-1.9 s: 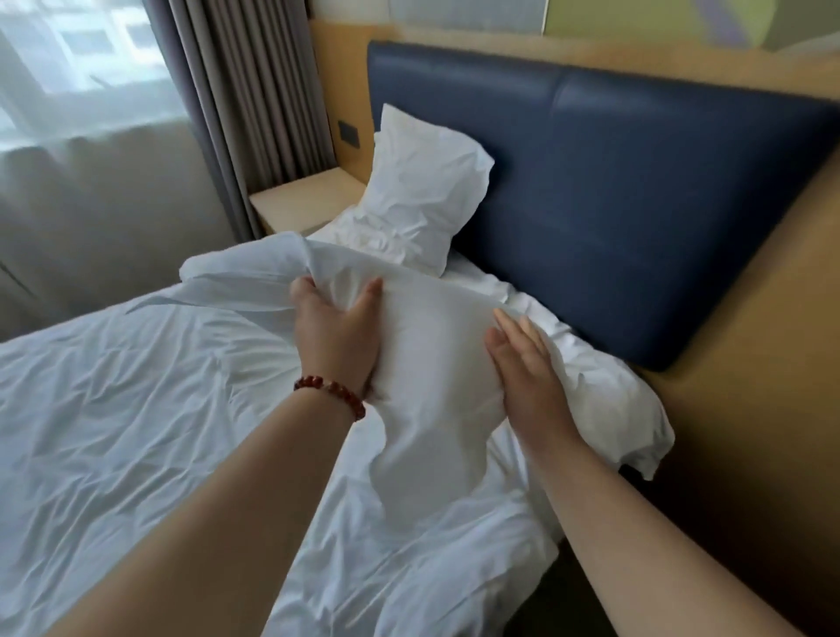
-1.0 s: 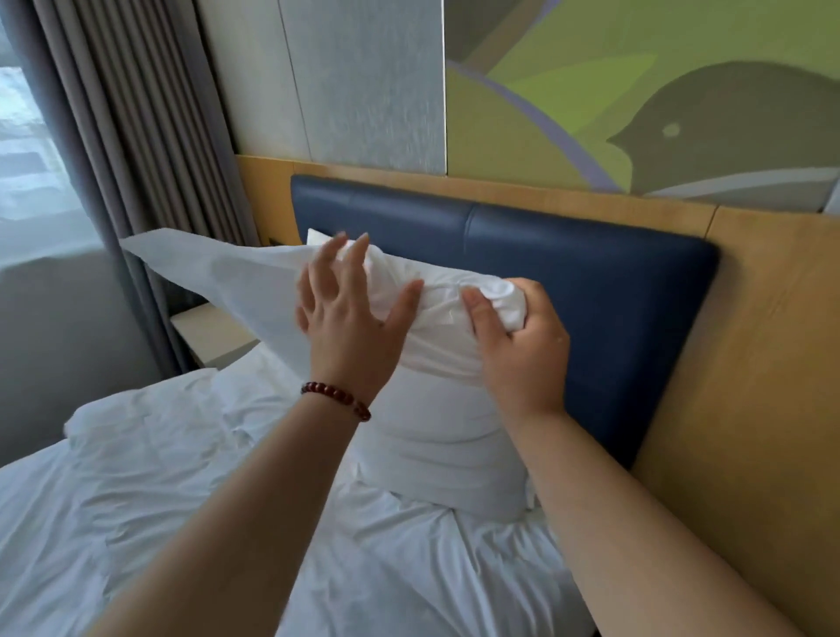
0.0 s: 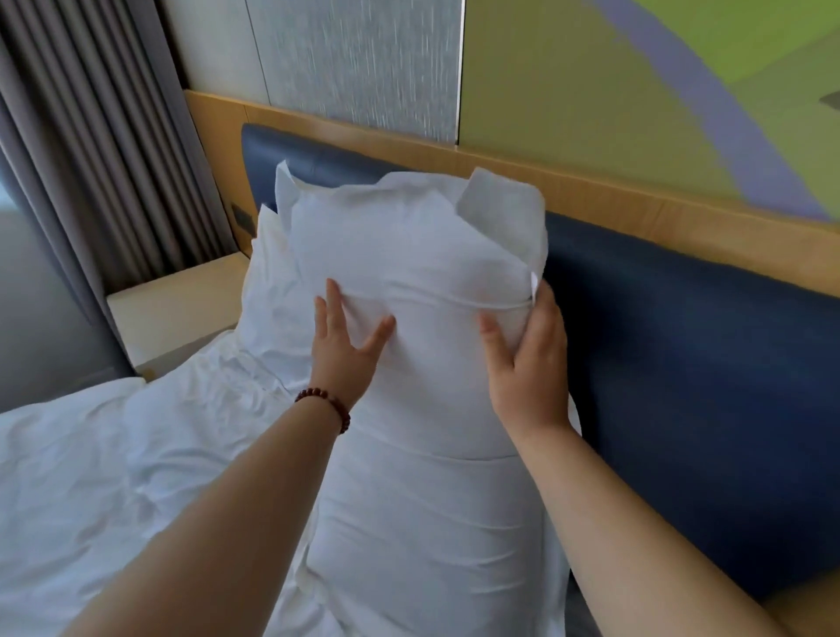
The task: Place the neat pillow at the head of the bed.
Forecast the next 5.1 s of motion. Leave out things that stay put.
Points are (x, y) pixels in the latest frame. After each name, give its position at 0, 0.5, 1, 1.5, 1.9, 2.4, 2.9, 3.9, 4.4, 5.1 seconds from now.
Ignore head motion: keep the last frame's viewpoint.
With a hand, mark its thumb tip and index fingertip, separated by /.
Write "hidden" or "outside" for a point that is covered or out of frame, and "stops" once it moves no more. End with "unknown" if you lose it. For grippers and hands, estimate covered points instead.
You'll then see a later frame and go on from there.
smooth white pillow with flanged case: (427, 414) (426, 405) (421, 451) (360, 521) (375, 542) (398, 515) (408, 511) (387, 548) (379, 564) (369, 580)
left hand: (392, 317)/(330, 278) (358, 421)/(344, 403) (349, 448)/(338, 440) (279, 504)/(240, 514) (303, 503)/(271, 477) (384, 524)/(367, 475) (389, 520)/(381, 476) outside outside outside
right hand: (487, 308)/(530, 275) (460, 454)/(518, 423) (483, 484)/(513, 483) (415, 588)/(433, 619) (435, 600)/outside (393, 585)/(409, 539) (377, 598)/(404, 555) outside outside outside

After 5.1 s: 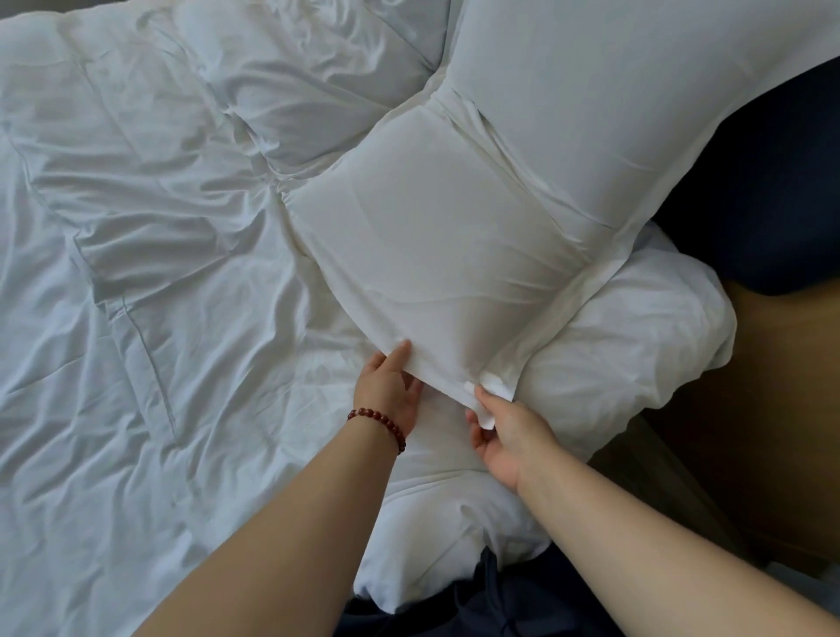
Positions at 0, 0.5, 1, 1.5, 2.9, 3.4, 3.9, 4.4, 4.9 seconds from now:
smooth white pillow with flanged case: (512, 177) (510, 171) (503, 159) (466, 134) (449, 134) (464, 128) (497, 130) (543, 135) (576, 143)
left hand: (413, 347)/(412, 344) (363, 328)/(369, 327) (316, 236)/(324, 245) (297, 226)/(286, 228) (278, 204)/(270, 198) (283, 179)/(253, 171) (401, 215)/(374, 181) (514, 245)/(493, 201) (532, 266)/(493, 203)
right hand: (468, 389)/(471, 391) (499, 360)/(504, 391) (363, 249)/(382, 242) (376, 235)/(390, 209) (378, 236)/(392, 212) (379, 234)/(391, 212) (440, 240)/(455, 198) (594, 188)/(640, 171) (645, 110)/(661, 119)

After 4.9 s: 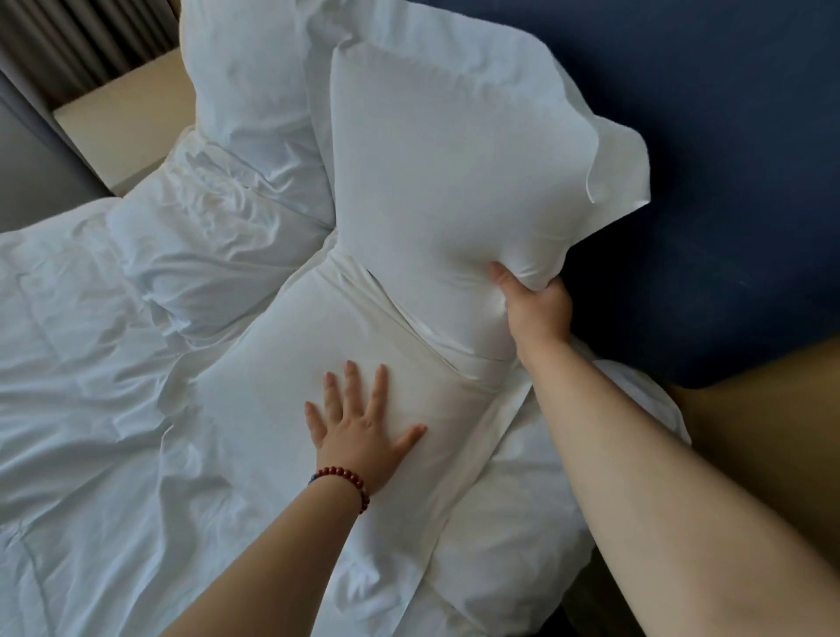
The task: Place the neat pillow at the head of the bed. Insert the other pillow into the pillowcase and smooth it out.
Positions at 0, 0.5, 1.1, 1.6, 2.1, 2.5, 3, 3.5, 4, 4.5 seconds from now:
smooth white pillow with flanged case: (413, 322) (421, 332) (429, 315) (432, 320) (449, 342) (424, 320) (414, 317) (416, 309) stops
left hand: (423, 422)/(377, 363) (425, 438)/(387, 374) (560, 257)/(558, 175) (417, 120)/(405, 65) (355, 212)/(352, 221) (345, 281)/(321, 263) (355, 435)/(337, 382) outside outside outside
right hand: (489, 264)/(515, 262) (527, 291)/(560, 292) (655, 242)/(657, 248) (459, 130)/(457, 111) (459, 157)/(459, 114) (418, 289)/(415, 247) (404, 425)/(415, 371) outside outside outside

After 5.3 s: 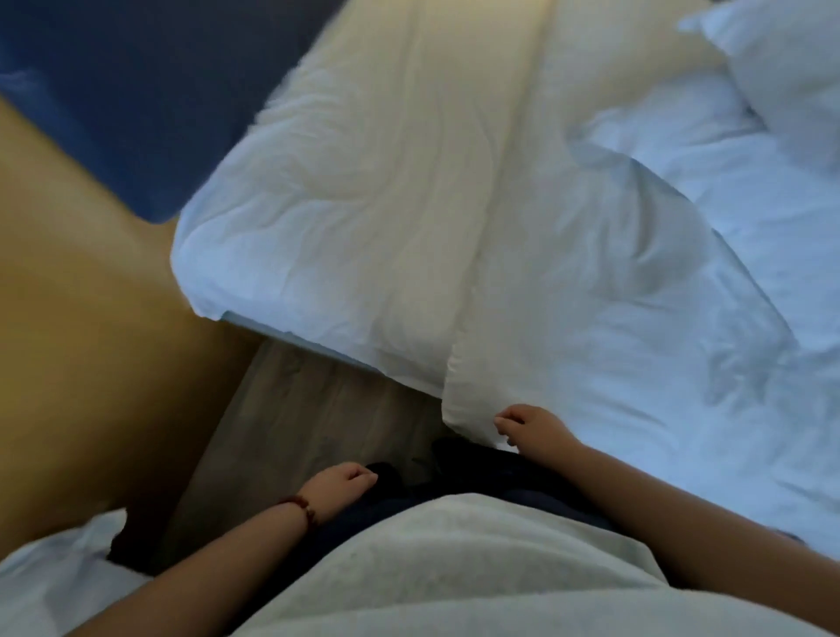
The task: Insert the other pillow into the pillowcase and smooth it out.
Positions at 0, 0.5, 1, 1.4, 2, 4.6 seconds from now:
white pillow in loose wrinkled pillowcase: (794, 66) (794, 66) (794, 66) (794, 66) outside outside
left hand: (372, 474)/(373, 480) (465, 441)/(464, 455) (624, 426)/(609, 425) (687, 355)/(684, 360) outside outside
right hand: (497, 422)/(495, 432) (598, 467)/(593, 476) (723, 454)/(710, 461) (758, 403)/(741, 406) outside outside

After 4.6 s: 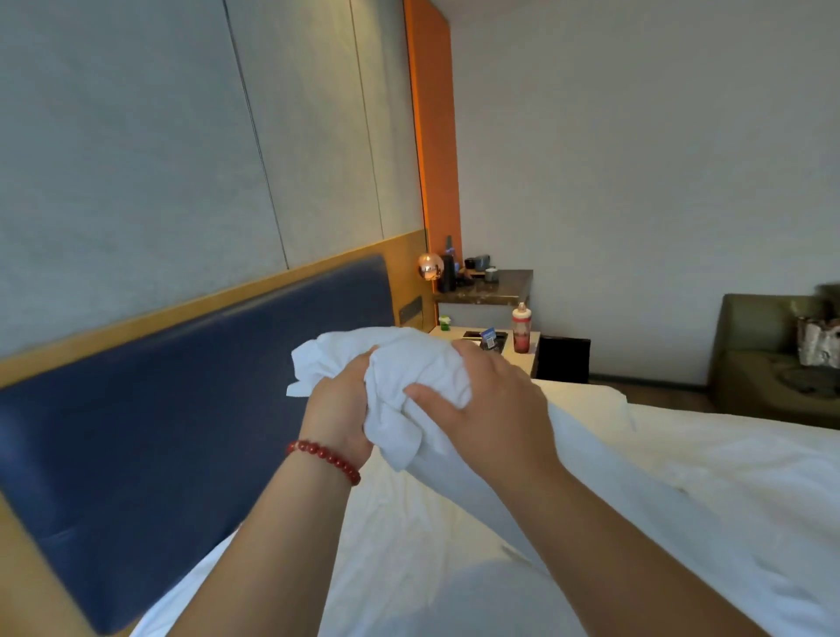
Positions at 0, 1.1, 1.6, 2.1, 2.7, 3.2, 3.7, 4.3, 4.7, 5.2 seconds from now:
white pillow in loose wrinkled pillowcase: (591, 479) (388, 617) outside outside (331, 569) (288, 474) (280, 494) (326, 453) (374, 459) (387, 456)
left hand: (378, 367)/(379, 363) (280, 481)/(267, 484) (256, 591)/outside (271, 599)/outside (222, 475)/(194, 515) (176, 383)/(143, 410) (210, 391)/(194, 417) (186, 303)/(274, 316) (258, 344)/(328, 350) (323, 387)/(329, 398)
right hand: (408, 383)/(450, 341) (322, 495)/(338, 516) (375, 551)/(403, 531) (378, 528)/(422, 516) (361, 439)/(385, 459) (325, 378)/(357, 389) (247, 425)/(294, 387) (236, 331)/(313, 291) (317, 328)/(376, 301) (362, 333)/(383, 328)

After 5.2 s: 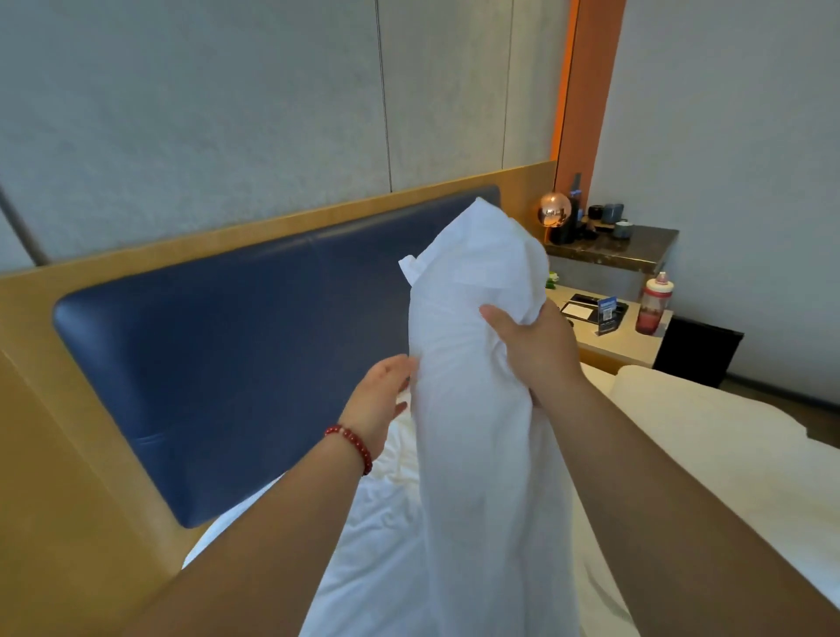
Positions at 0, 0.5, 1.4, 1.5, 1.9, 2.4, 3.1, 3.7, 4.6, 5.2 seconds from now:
white pillow in loose wrinkled pillowcase: (486, 460) (509, 425) (489, 402) (472, 394) (401, 438) (358, 409) (363, 393) (404, 335) (496, 307) (484, 306)
left hand: (422, 360)/(426, 371) (462, 339)/(475, 350) (410, 301)/(400, 307) (393, 286)/(381, 293) (320, 307)/(286, 322) (287, 325)/(276, 312) (299, 335)/(277, 333) (365, 246)/(368, 249) (461, 249)/(445, 246) (448, 259)/(432, 260)
right hand: (488, 297)/(515, 292) (545, 334)/(549, 328) (540, 288)/(549, 304) (531, 270)/(544, 287) (489, 288)/(498, 322) (433, 284)/(442, 312) (400, 293)/(428, 297) (462, 222)/(511, 238) (553, 246)/(579, 255) (539, 259)/(556, 264)

